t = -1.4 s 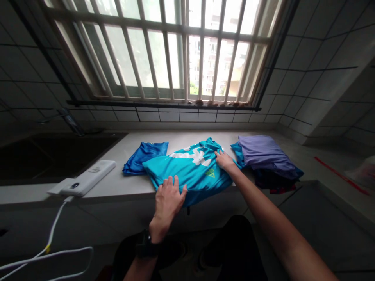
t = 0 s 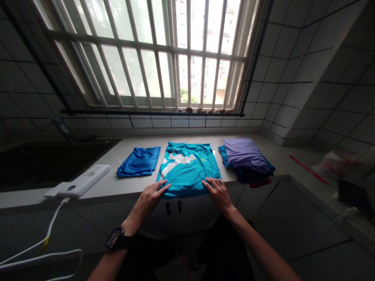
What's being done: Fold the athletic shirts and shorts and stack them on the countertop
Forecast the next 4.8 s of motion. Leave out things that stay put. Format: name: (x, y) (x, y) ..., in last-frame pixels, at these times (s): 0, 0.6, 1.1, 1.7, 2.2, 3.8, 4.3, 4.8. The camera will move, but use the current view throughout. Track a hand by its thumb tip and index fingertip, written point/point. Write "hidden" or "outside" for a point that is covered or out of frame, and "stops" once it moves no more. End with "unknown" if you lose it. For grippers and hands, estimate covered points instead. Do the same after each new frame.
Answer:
turquoise shirt with white print: (189, 169) (186, 165) (187, 168) (180, 171) (181, 175) (133, 154) (137, 156) (138, 155)
left hand: (156, 191)/(171, 185) (164, 148)/(158, 141) (177, 169)/(175, 161) (183, 179)/(173, 178) (156, 196)/(167, 186) (144, 160)/(135, 159) (139, 167)/(143, 162) (141, 167)/(143, 159)
right hand: (210, 187)/(201, 182) (212, 150)/(207, 138) (199, 172)/(198, 165) (200, 177)/(190, 171) (194, 195)/(185, 190) (139, 137)/(134, 128) (142, 168)/(139, 162) (192, 170)/(189, 169)

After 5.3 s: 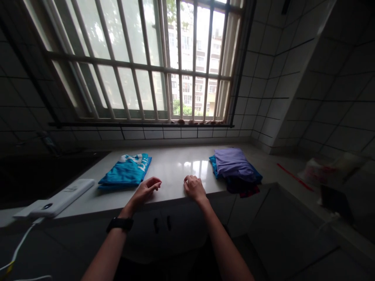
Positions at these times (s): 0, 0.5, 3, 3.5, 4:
lavender shirt: (233, 164) (233, 164) (165, 183) stops
left hand: (162, 184)/(160, 185) (165, 185)/(162, 188) (161, 194)/(161, 188) stops
right hand: (185, 182)/(184, 183) (186, 183)/(184, 183) (183, 174)/(184, 175) stops

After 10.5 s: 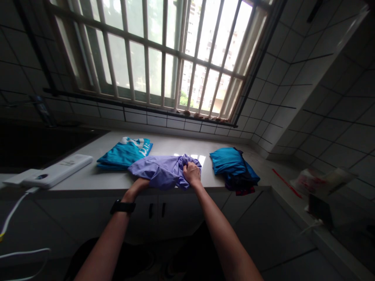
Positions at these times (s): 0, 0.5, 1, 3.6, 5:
lavender shirt: (165, 171) (165, 171) (165, 171) hidden (182, 173)
left hand: (160, 179)/(156, 178) (161, 179)/(159, 175) (160, 181)/(157, 178) (167, 175)/(165, 176) (158, 165)/(160, 167)

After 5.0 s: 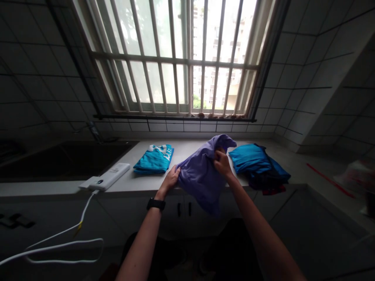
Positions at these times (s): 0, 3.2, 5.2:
lavender shirt: (203, 173) (199, 184) (198, 186)
right hand: (214, 161)/(217, 163) (205, 182)/(202, 177) (207, 184)/(208, 183)

